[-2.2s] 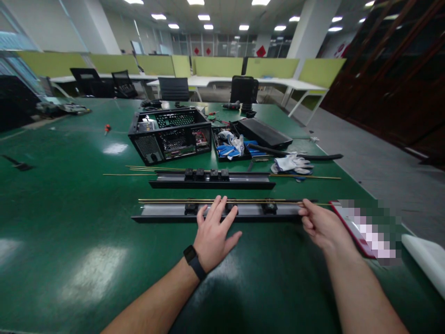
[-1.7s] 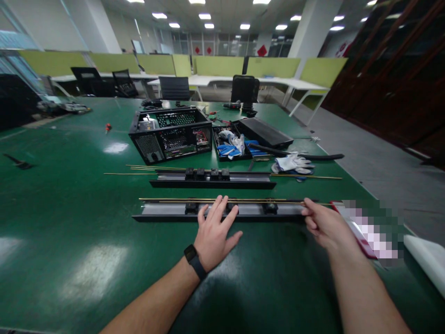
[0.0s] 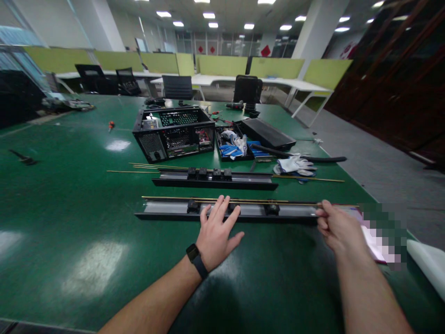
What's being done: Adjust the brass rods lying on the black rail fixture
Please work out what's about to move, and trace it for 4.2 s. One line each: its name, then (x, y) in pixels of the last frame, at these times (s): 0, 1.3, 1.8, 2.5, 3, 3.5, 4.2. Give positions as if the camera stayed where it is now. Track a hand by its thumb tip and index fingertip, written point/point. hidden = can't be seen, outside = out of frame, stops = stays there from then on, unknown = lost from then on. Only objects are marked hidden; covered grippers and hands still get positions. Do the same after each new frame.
long thin brass rod: (270, 203) (261, 203) (250, 202) (232, 202) (221, 201) (205, 201) (190, 202)
right hand: (320, 199)/(320, 205) (313, 199)/(314, 205) (312, 200)/(311, 205) (303, 201)/(301, 204) (309, 200)/(307, 203) (301, 199)/(299, 204) (303, 198)/(302, 203)

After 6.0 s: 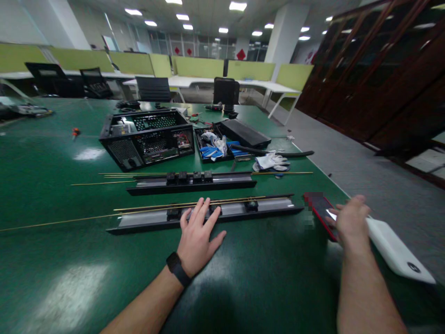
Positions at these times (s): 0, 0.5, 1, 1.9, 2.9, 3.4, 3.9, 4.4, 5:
long thin brass rod: (143, 212) (143, 212) (143, 212) (143, 212) (162, 211) (172, 209) (180, 207) (195, 206) (185, 206)
right hand: (355, 195)/(344, 200) (357, 196)/(345, 201) (363, 201)/(354, 202) (261, 195)/(265, 200) (290, 194)/(290, 197) (288, 195)/(286, 196) (285, 194)/(282, 197) (287, 194)/(286, 197) (274, 196)/(274, 199)

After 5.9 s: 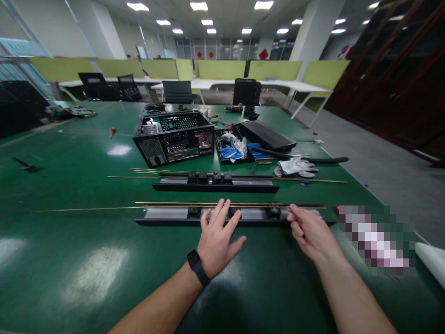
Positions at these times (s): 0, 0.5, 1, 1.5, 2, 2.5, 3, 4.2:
long thin brass rod: (181, 207) (174, 208) (170, 207) (165, 207) (172, 208) (182, 208) (197, 207) (225, 207)
right hand: (290, 203)/(292, 210) (288, 202)/(290, 210) (289, 202)/(293, 210) (283, 204)/(288, 213) (295, 204)/(297, 210) (301, 205)/(300, 208) (306, 204)/(306, 208) (298, 203)/(296, 208)

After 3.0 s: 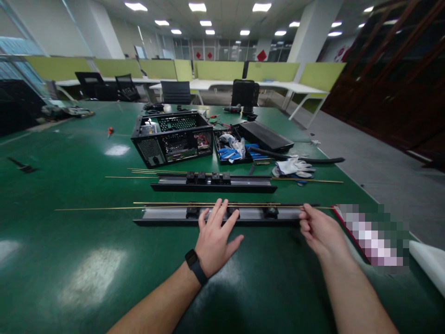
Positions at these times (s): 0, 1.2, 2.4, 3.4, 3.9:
long thin brass rod: (195, 207) (223, 207) (246, 207) (257, 207) hidden
right hand: (302, 203)/(302, 208) (294, 202)/(292, 207) (304, 201)/(306, 209) (297, 202)/(300, 209) unknown

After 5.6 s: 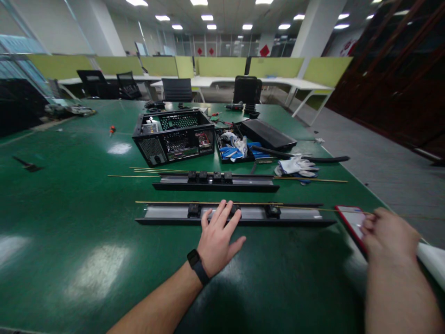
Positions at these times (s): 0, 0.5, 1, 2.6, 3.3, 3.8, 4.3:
long thin brass rod: (299, 208) (281, 206) hidden (261, 206) (245, 206) (239, 205) hidden
right hand: (366, 213)/(381, 213) (325, 205)/(330, 208) unknown

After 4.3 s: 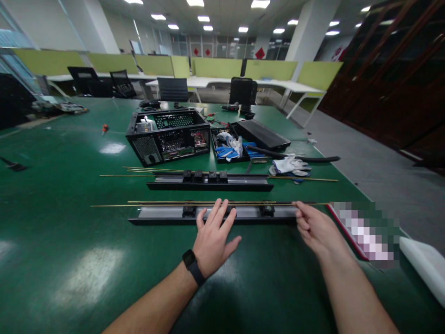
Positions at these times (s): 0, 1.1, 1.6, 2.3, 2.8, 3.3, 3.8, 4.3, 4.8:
long thin brass rod: hidden (185, 205) (165, 206) (152, 207) (151, 204) (154, 202) (144, 203) (154, 203) (158, 203)

